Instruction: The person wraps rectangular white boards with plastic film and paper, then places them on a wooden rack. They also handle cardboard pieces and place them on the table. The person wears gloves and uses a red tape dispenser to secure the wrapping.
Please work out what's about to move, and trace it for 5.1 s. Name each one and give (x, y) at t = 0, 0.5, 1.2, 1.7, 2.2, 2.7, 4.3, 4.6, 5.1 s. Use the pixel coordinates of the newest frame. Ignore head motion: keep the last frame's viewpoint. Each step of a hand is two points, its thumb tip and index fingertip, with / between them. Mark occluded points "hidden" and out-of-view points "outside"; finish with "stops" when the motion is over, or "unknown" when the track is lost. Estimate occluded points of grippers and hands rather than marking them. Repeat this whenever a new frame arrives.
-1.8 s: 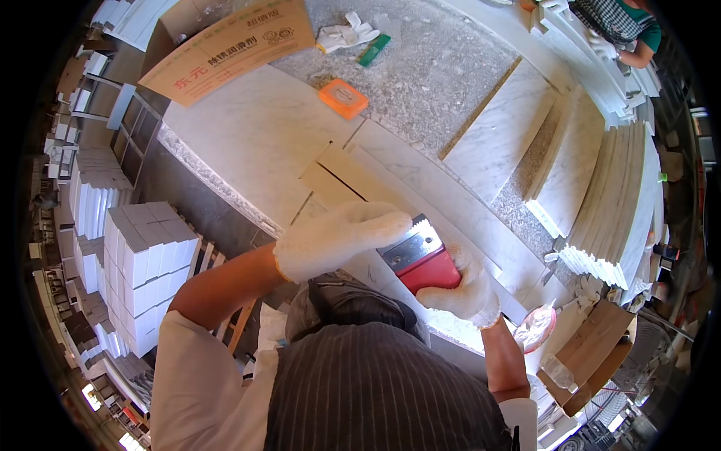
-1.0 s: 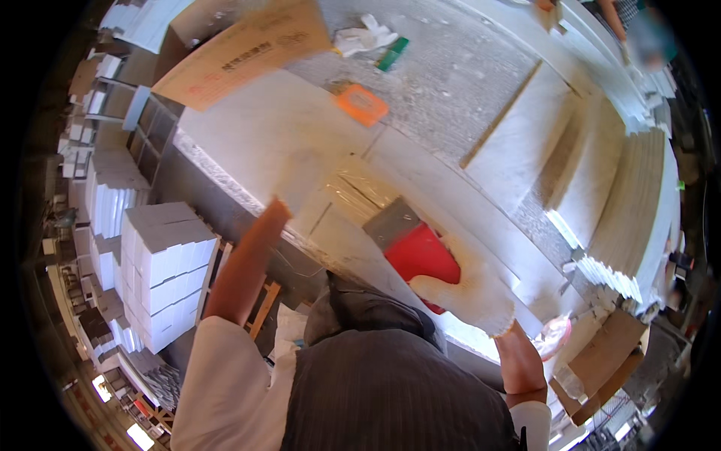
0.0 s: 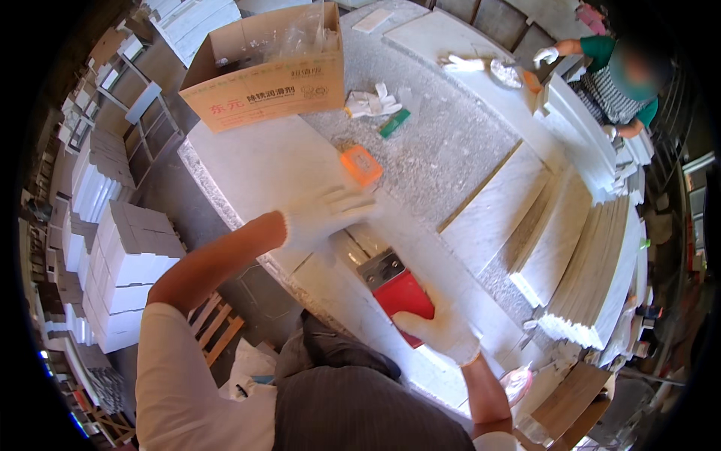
red tape dispenser: (399, 292) (388, 285) (473, 387) (499, 412) (487, 374) (470, 373) (469, 386) stops
long white cardboard box of tiles: (400, 293) (400, 293) (400, 293) (400, 293) (400, 293) (400, 293) (376, 322) stops
left hand: (330, 251)/(371, 210) (332, 253)/(360, 220) (423, 353)/(462, 316) (444, 366)/(477, 338) (475, 382)/(472, 379) (487, 388)/(499, 370) (359, 236)/(351, 253) (360, 238)/(357, 253) (339, 233)/(341, 238)
right hand: (397, 317)/(403, 296) (403, 309)/(405, 278) (496, 404)/(498, 387) (514, 424)/(518, 414) (480, 384)/(489, 385) (463, 385)/(478, 384) (470, 363)/(457, 363) (460, 361)/(448, 360) (461, 368)/(450, 361)

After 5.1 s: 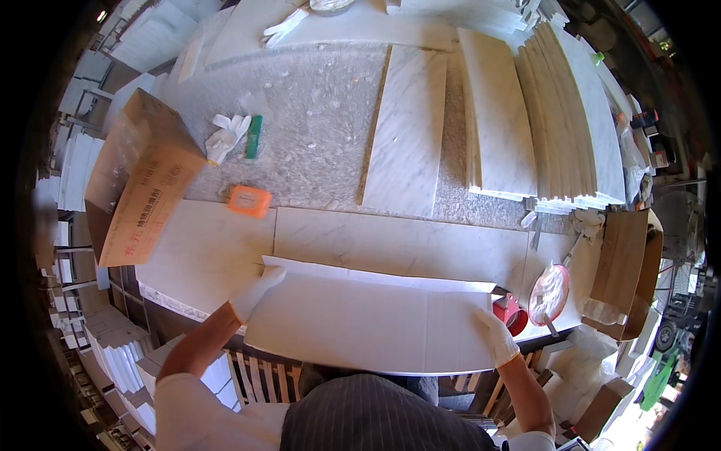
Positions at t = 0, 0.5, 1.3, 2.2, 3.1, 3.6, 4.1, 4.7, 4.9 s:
red tape dispenser: (508, 313) (508, 313) (508, 313) (508, 313) (508, 313) (508, 313) (507, 303) (385, 329) (401, 325)
long white cardboard box of tiles: (372, 320) (356, 291) (361, 282) (364, 288) (352, 296) (357, 300) (362, 299) (350, 285) (352, 287)
left hand: (278, 272)/(285, 272) (225, 286)/(226, 269) (254, 299)/(244, 279) (329, 295)/(321, 263) (245, 273)/(227, 254) (329, 342)/(326, 292) (324, 339)/(328, 292) (328, 327)/(332, 291) (332, 334)/(327, 292)
right hand: (480, 313)/(467, 310) (482, 325)/(490, 305) (484, 310)/(490, 299) (367, 340)/(370, 290) (433, 340)/(448, 302) (436, 342)/(457, 302) (494, 327)/(511, 314) (408, 375)/(402, 349) (406, 374)/(392, 342)

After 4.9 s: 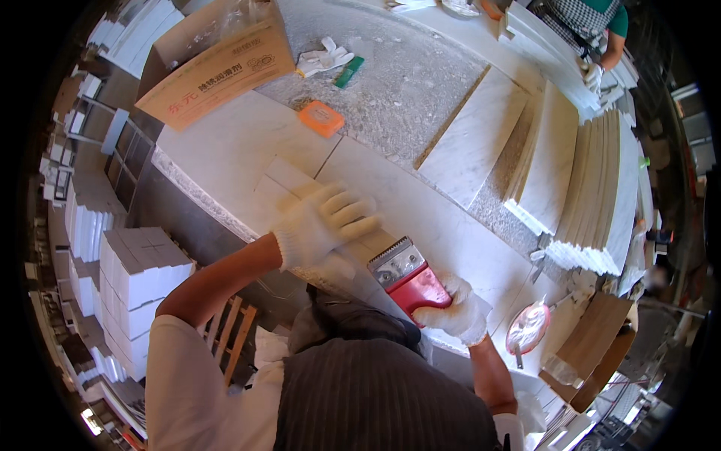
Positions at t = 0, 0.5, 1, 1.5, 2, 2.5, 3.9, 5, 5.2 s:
red tape dispenser: (411, 282) (404, 284) (374, 251) (365, 249) (373, 256) (455, 305) (515, 311) (495, 313) (495, 313)
long white cardboard box of tiles: (358, 246) (350, 246) (350, 246) (350, 246) (350, 246) (350, 246) (350, 246) (365, 261) (359, 272)
left hand: (355, 257)/(375, 213) (376, 253)/(388, 266) (234, 147)/(240, 155) (272, 179)/(280, 171) (288, 229)/(308, 164) (324, 232)/(344, 190) (436, 252)/(442, 224) (256, 198)/(272, 197) (268, 210)/(278, 207)
right hand: (412, 320)/(410, 286) (417, 325)/(408, 299) (394, 296)/(397, 280) (386, 288)/(387, 266) (387, 283)/(386, 260) (454, 326)/(451, 300) (494, 318)/(510, 305) (470, 331)/(457, 309) (461, 326)/(441, 307)

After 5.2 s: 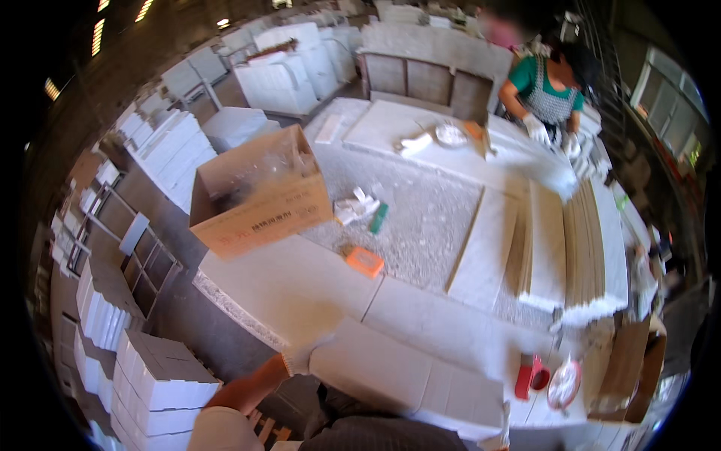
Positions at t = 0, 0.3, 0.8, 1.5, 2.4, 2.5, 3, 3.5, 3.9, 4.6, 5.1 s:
long white cardboard box of tiles: (406, 386) (413, 382) (405, 375) (304, 362) (195, 331) (191, 323) (166, 297) (155, 267) (149, 247) (139, 241) (137, 240)
left hand: (331, 339)/(337, 337) (361, 328)/(364, 335) (350, 342)/(349, 342) (212, 383)/(222, 383) (125, 350)/(135, 350) (121, 340)/(132, 341) (108, 301)/(115, 303) (104, 264)/(108, 265) (103, 247)/(108, 250) stops
right hand: (509, 398)/(488, 390) (511, 380)/(490, 377) (469, 336)/(451, 340) (302, 311)/(305, 318) (156, 257)/(163, 264) (153, 251)/(160, 257) (144, 230)/(148, 236) (144, 207)/(147, 213) (137, 190)/(139, 195) (130, 192)/(134, 197) (126, 193)/(130, 198)

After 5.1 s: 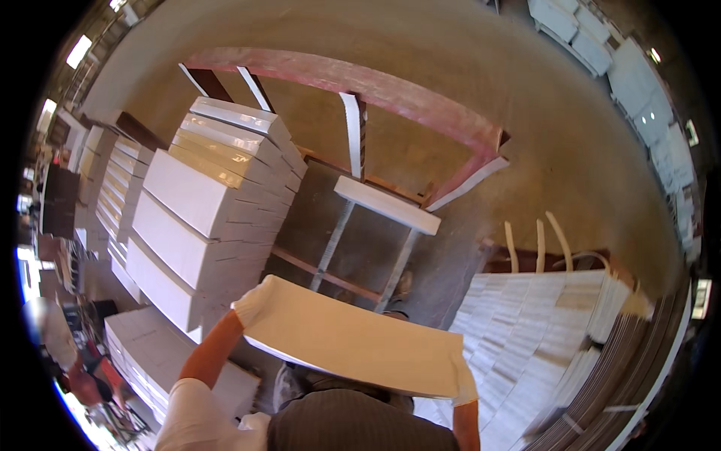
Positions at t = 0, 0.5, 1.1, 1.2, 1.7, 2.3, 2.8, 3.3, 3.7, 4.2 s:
long white cardboard box of tiles: (355, 338) (381, 288) (372, 245) (373, 242) (371, 238) (374, 232) (379, 225) stops
left hand: (274, 276)/(287, 291) (307, 237)/(316, 255) (325, 202)/(324, 217) (325, 199)/(322, 213) (327, 198)/(332, 205) (319, 209)/(326, 207) (327, 193)/(337, 192) (325, 193)/(332, 194) (324, 194)/(330, 197) (332, 236)/(331, 240)
right hand: (458, 351)/(447, 346) (459, 294)/(448, 294) (435, 256)/(425, 259) (434, 250)/(423, 254) (434, 246)/(425, 247) (417, 258)/(424, 250) (449, 249)/(439, 242) (446, 248)/(435, 238) (446, 251)/(433, 242) (439, 259)/(427, 262)

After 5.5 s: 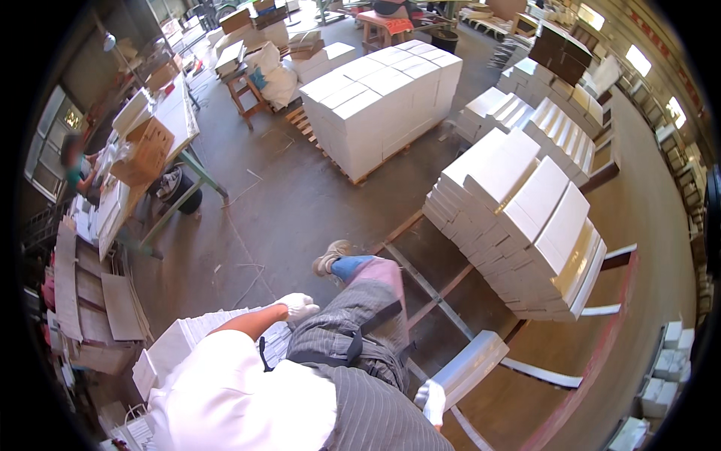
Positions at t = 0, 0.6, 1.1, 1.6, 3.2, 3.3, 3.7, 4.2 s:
left hand: (312, 312)/(307, 311) (273, 198)/(277, 200) (249, 190)/(254, 191) (221, 158)/(226, 165) (199, 115)/(199, 120) (200, 116)/(199, 120) (172, 102)/(175, 105) (152, 112)/(155, 116)
right hand: (435, 382)/(429, 380) (359, 207)/(357, 212) (300, 147)/(299, 152) (234, 96)/(235, 100) (180, 90)/(181, 95) (179, 90)/(180, 95) (160, 96)/(158, 99) (150, 109)/(148, 110)

